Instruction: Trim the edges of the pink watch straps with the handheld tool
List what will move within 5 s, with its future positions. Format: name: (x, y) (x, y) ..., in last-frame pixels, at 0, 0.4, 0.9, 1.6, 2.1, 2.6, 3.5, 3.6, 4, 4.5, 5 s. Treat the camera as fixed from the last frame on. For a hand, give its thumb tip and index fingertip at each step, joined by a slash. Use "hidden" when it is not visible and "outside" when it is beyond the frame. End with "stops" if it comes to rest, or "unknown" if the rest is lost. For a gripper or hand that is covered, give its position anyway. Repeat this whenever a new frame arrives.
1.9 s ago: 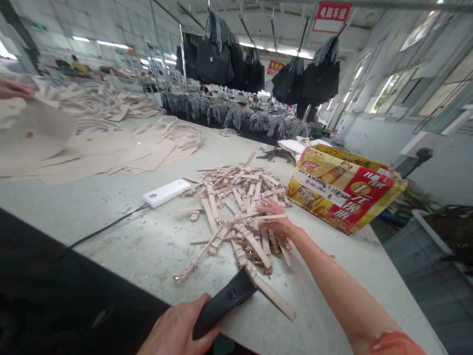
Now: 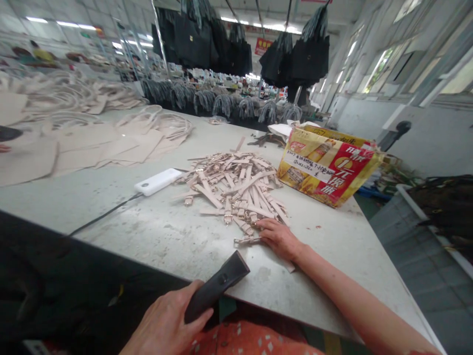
black handheld electric trimmer: (218, 285) (205, 282) (205, 285) (222, 271) (227, 268) (210, 275) (206, 290) (206, 289) (206, 292) (204, 295) (195, 299)
pink strap with gold clasp: (253, 240) (251, 251) (252, 267) (258, 271) (258, 269) (254, 268) (247, 277) (248, 277) (251, 278) (251, 276) (248, 279)
left hand: (203, 308)/(205, 309) (197, 305)/(197, 302) (198, 308)/(195, 304) (209, 291)/(205, 296) (214, 284)/(210, 289) (200, 298)/(193, 301) (194, 313)/(193, 314) (195, 313)/(193, 312) (193, 316)/(193, 316) (191, 322)/(189, 324) (181, 322)/(181, 325)
right hand: (259, 237)/(260, 244) (262, 254)/(257, 261) (255, 272)/(250, 265) (247, 276)/(247, 272) (249, 275)/(249, 269) (253, 271)/(251, 270) (253, 279)/(247, 279) (253, 278)/(244, 278) (248, 274)/(244, 276) (238, 274)/(242, 281) (236, 276)/(228, 279)

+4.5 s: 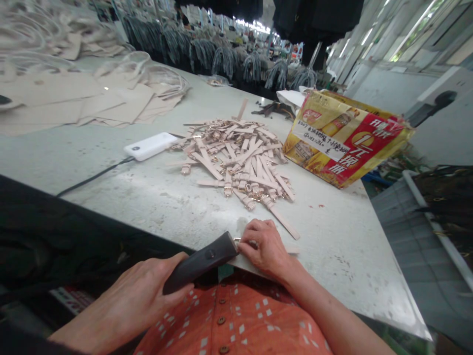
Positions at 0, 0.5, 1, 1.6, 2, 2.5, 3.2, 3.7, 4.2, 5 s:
black handheld electric trimmer: (202, 261) (193, 264) (212, 256) (217, 253) (220, 249) (218, 247) (221, 245) stops
pink strap with gold clasp: (248, 246) (245, 248) (256, 245) (255, 247) (257, 246) (256, 244) (252, 239) (258, 241) stops
left hand: (189, 284)/(187, 284) (179, 283)/(179, 285) (195, 274)/(194, 269) (199, 267)/(197, 269) (202, 265)/(200, 266) (200, 263)/(199, 262) (202, 262)/(203, 260) (203, 260)/(203, 258) stops
right hand: (236, 245)/(239, 251) (234, 246)/(226, 248) (255, 251)/(249, 242) (252, 251)/(243, 246) (253, 249)/(251, 246) (251, 247)/(249, 246) (249, 241)/(255, 250) (258, 245)/(253, 239) (257, 249)/(252, 244) (255, 248)/(256, 251)

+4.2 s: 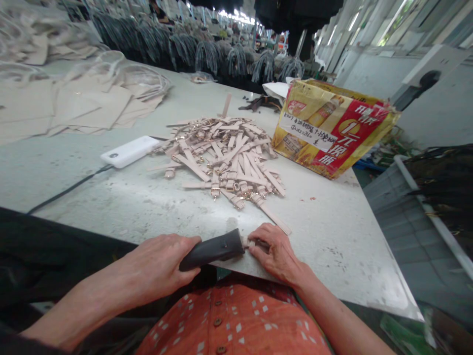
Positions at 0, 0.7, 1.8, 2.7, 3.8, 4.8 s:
black handheld electric trimmer: (212, 249) (212, 246) (215, 235) (215, 235) (215, 251) (234, 249)
pink strap with gold clasp: (253, 244) (250, 244) (250, 241) (254, 242) (261, 244) (271, 246)
left hand: (193, 267)/(197, 263) (193, 263)/(194, 261) (191, 247)/(195, 248) (195, 249)/(201, 245) (195, 268)/(194, 269) (211, 261)/(213, 262)
right hand: (250, 248)/(245, 244) (248, 247)/(249, 250) (249, 234)/(248, 239) (253, 247)/(247, 244) (257, 251)/(246, 242) (264, 253)/(250, 219)

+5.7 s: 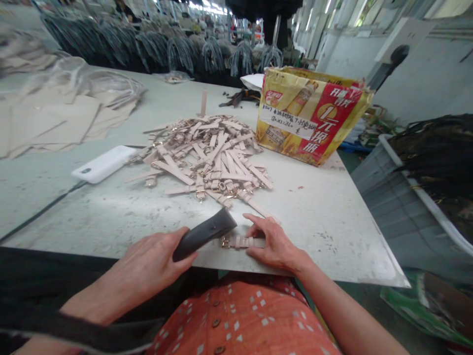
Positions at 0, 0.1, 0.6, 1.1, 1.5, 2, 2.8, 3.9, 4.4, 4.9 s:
black handheld electric trimmer: (205, 234) (199, 243) (205, 232) (189, 241) (194, 245) (184, 252) (207, 248) (215, 248) (219, 251) (225, 238)
pink strap with gold clasp: (249, 243) (249, 243) (250, 240) (300, 191) (306, 199) stops
pink strap with gold clasp: (253, 205) (253, 205) (253, 205) (253, 205) (245, 198) (230, 229) (242, 236) (249, 238) (255, 236) (259, 236)
left hand: (194, 253)/(190, 254) (189, 262)/(185, 264) (193, 250)/(189, 249) (179, 260)/(174, 260) (183, 263)/(180, 265) (174, 272)/(170, 273) (189, 268)/(190, 267) (197, 266)/(198, 266) (200, 266)/(206, 261) (206, 253)/(204, 255)
right hand: (252, 252)/(239, 217) (252, 251)/(238, 221) (255, 244)/(248, 229) (292, 195)/(289, 193) (247, 204)/(246, 199) (230, 236)/(224, 227) (241, 242)/(230, 242) (250, 243)/(239, 241) (254, 244)/(237, 217) (256, 242)/(239, 210)

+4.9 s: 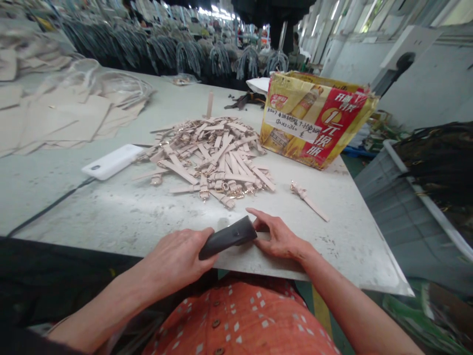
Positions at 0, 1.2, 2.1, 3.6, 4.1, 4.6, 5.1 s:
black handheld electric trimmer: (227, 238) (211, 254) (216, 254) (206, 248) (200, 246) (203, 247) (190, 247)
pink strap with gold clasp: (262, 237) (249, 236) (250, 235) (246, 236) (244, 236) (279, 207) hidden
left hand: (208, 252)/(206, 254) (190, 269)/(190, 275) (195, 271)/(196, 276) (188, 268)/(189, 268) (188, 265)/(190, 265) (190, 265)/(189, 264) (177, 265)/(177, 268)
right hand: (257, 243)/(241, 210) (248, 235)/(243, 238) (247, 234)/(244, 240) (254, 240)/(247, 242) (252, 240)/(245, 240) (276, 210)/(274, 208) (275, 180)/(272, 174)

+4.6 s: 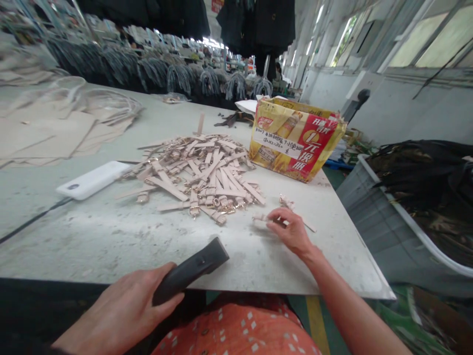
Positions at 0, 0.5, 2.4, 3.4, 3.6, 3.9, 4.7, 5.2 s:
black handheld electric trimmer: (192, 268) (178, 270) hidden (203, 267) (206, 267) (204, 267) (201, 274) (196, 268)
pink strap with gold clasp: (269, 221) hidden (296, 212) stops
left hand: (178, 290)/(176, 290) (163, 291)/(162, 295) unknown
right hand: (267, 224)/(265, 222) (265, 194)/(262, 189) (237, 261)/(236, 259) (241, 260)/(237, 258) (239, 259)/(236, 259) (236, 261)/(241, 263) (238, 252)/(241, 259) (248, 261)/(240, 258)

